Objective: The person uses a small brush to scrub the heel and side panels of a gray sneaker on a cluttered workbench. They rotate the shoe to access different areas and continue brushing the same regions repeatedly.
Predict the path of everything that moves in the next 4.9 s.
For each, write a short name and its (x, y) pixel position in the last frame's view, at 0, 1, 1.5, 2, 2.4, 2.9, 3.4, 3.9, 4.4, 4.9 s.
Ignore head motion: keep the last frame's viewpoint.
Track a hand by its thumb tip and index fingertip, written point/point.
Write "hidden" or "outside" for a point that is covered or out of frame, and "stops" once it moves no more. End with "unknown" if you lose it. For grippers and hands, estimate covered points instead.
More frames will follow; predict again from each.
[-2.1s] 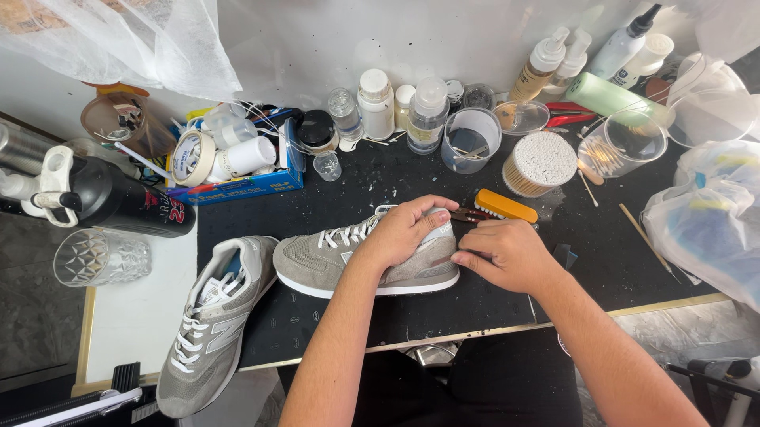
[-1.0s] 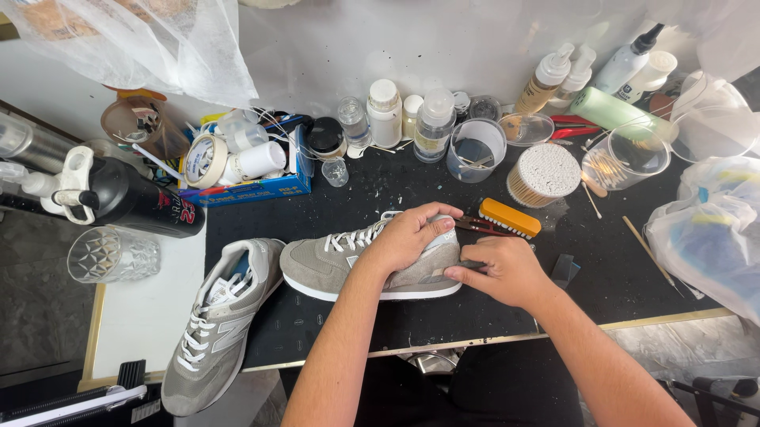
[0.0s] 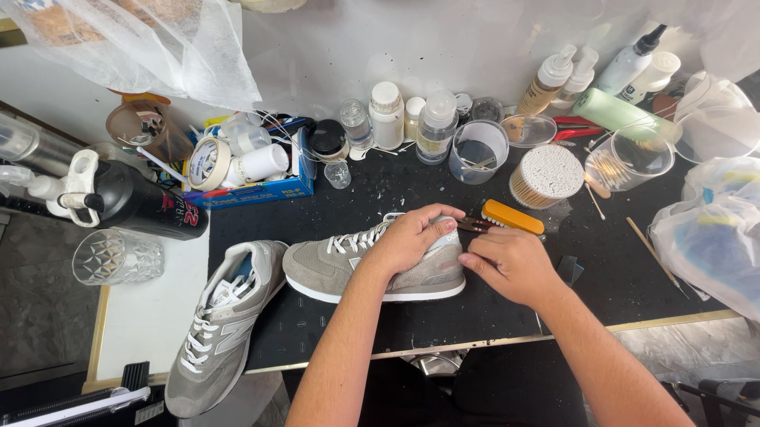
gray suede sneaker with white laces: (375, 266) (374, 262) (376, 262) (375, 263) (372, 259) (377, 244) (393, 267) (396, 269) stops
slim metal scraping tool: (483, 257) (487, 253) (485, 262) (484, 262) (482, 258) (467, 249) (465, 266) (466, 279) (462, 249) (455, 243)
left hand: (457, 225)/(463, 218) (443, 247)/(455, 219) (443, 247)/(458, 222) (442, 247)/(460, 222) (445, 240)/(453, 206) (405, 246)/(394, 231) (402, 256)/(391, 236) (405, 271)/(404, 254) (405, 272)/(409, 255) (407, 270)/(411, 255)
right hand: (461, 263)/(478, 263) (466, 251)/(471, 249) (459, 261)/(470, 259) (460, 259)/(471, 257) (466, 258)/(474, 258) (442, 271)/(465, 258) (439, 292)/(456, 273) (453, 282)/(453, 275) (423, 273)/(429, 265) (457, 253)/(442, 236)

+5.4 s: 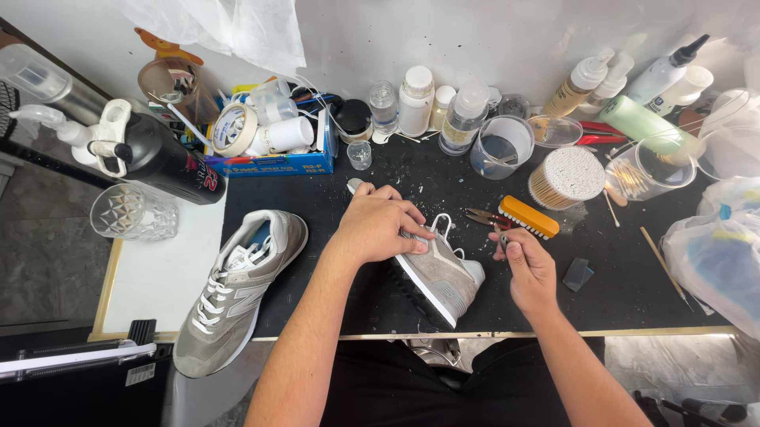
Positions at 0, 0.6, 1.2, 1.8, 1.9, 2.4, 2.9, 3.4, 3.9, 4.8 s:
slim metal scraping tool: (502, 238) (499, 233) (478, 248) (468, 260) (470, 262) (466, 258) (467, 261) (473, 264) (470, 262) (477, 266)
right hand: (509, 246)/(497, 239) (506, 247)/(499, 231) (480, 250)/(473, 241) (444, 267)/(456, 257) (446, 267)/(457, 257) (441, 264)/(453, 256) (444, 267)/(457, 260) (445, 269)/(459, 262) (445, 266)/(461, 260) (450, 273)/(462, 265)

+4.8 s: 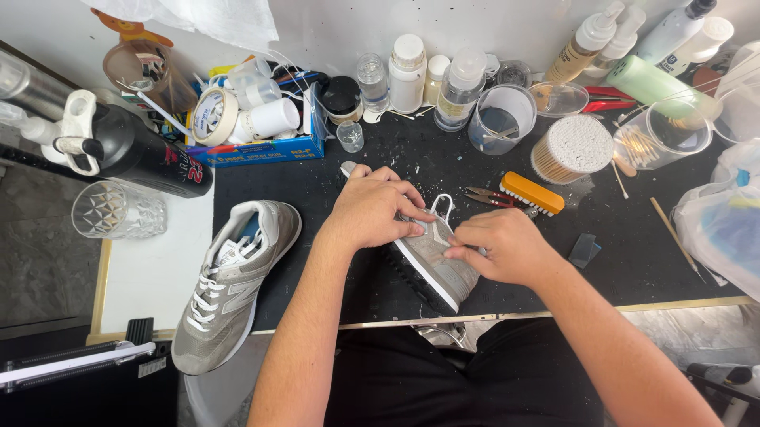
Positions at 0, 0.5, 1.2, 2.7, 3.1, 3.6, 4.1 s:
slim metal scraping tool: (476, 249) (476, 248) (478, 253) (473, 260) (459, 250) (451, 241) (454, 249)
left hand: (422, 237)/(430, 225) (421, 238)/(430, 224) (422, 238)/(430, 224) (420, 215)/(366, 154) (418, 223)/(381, 148) (417, 220)/(376, 150) (414, 222)/(372, 153)
right hand: (448, 257)/(461, 248) (450, 257)/(465, 249) (454, 260)/(472, 255) (463, 265)/(465, 256) (448, 256)/(446, 245) (437, 251)/(444, 243) (438, 259)/(442, 249)

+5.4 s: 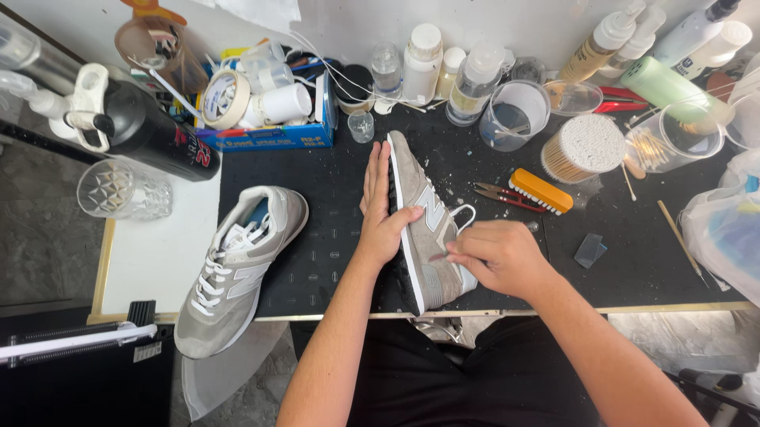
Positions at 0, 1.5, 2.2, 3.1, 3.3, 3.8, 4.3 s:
slim metal scraping tool: (465, 250) (475, 228) (472, 228) (475, 234) (476, 242) (475, 236) (494, 223)
right hand: (448, 257)/(452, 248) (443, 239)/(447, 230) (439, 237)/(446, 232) (444, 247)/(452, 241) (444, 251)/(448, 244) (444, 247)/(451, 242) (449, 244)/(439, 233)

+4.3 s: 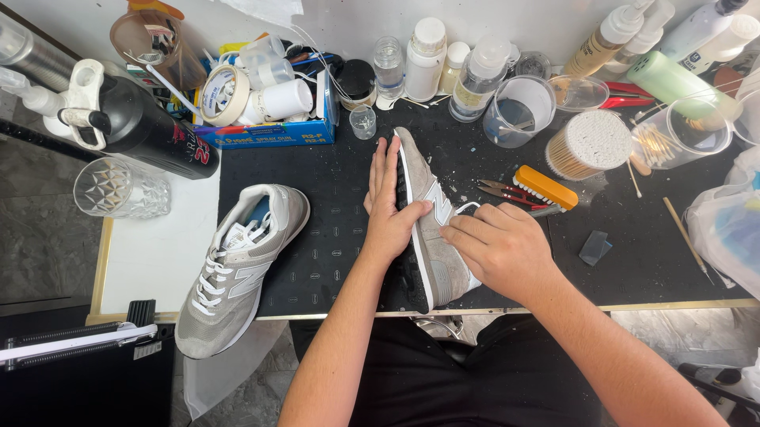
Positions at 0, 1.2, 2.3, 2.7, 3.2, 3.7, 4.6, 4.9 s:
slim metal scraping tool: (501, 222) (504, 234) (518, 233) (519, 240) (517, 226) (517, 220) (522, 223) (508, 227)
left hand: (431, 209)/(395, 140) (429, 207)/(393, 139) (442, 206)/(404, 136) (442, 205)/(405, 136) (442, 205)/(405, 136) (442, 204)/(404, 135) (440, 201)/(404, 135) (424, 281)/(393, 165)
right hand: (456, 244)/(446, 232) (454, 254)/(452, 246) (464, 260)/(459, 246) (464, 262)/(461, 250) (459, 254)/(461, 244) (456, 244)/(461, 235) (460, 247)/(466, 237) (468, 249)/(480, 220)

